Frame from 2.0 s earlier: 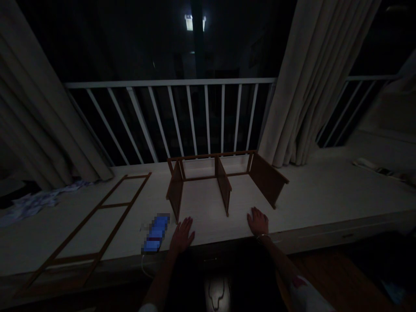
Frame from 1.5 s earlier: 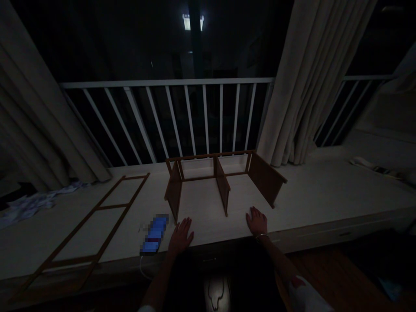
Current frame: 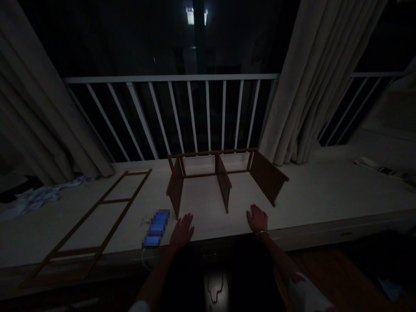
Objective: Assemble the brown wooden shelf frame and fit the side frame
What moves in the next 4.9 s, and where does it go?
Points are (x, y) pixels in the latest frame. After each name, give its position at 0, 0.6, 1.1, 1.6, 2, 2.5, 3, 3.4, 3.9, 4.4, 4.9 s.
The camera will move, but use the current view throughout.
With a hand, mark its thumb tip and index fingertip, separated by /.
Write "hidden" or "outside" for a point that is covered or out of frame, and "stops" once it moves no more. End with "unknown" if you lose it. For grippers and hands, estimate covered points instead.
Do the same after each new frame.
left hand: (193, 229)/(194, 217) (199, 198)/(200, 192) (176, 162)/(176, 162) (180, 154)/(179, 153) (181, 156)/(178, 153) (181, 156)/(179, 154) (188, 154)/(184, 151) (208, 177)/(207, 179) (195, 224)/(197, 214) stops
right hand: (250, 213)/(254, 206) (250, 212)/(253, 206) (249, 210)/(251, 203) (246, 207)/(249, 200) (246, 206)/(248, 200) (246, 206)/(248, 200) (247, 208)/(250, 201) stops

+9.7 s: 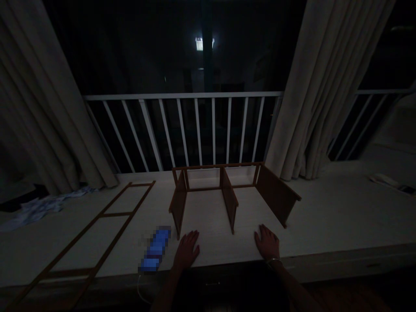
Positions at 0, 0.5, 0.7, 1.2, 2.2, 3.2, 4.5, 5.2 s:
left hand: (197, 247)/(200, 234) (198, 247)/(200, 234) (197, 247)/(200, 233) (197, 247)/(200, 234) (197, 247)/(200, 233) (198, 247)/(200, 233) (198, 248)/(201, 235) (191, 252)/(194, 246)

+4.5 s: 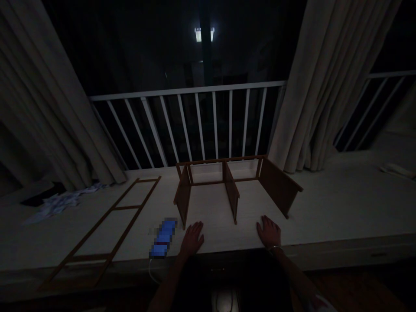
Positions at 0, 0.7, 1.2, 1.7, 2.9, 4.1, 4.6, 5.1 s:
left hand: (202, 236)/(204, 225) (195, 239)/(198, 235) (185, 233)/(179, 230) (186, 229)/(181, 229) (185, 231)/(185, 233) (177, 229)/(176, 230) (166, 219)/(164, 218) (164, 193)/(162, 195)
right hand: (260, 225)/(263, 217) (263, 227)/(266, 219) (284, 225)/(283, 223) (292, 221)/(292, 221) (293, 224)/(292, 224) (311, 221)/(310, 221) (325, 204)/(326, 203) (313, 180)/(316, 180)

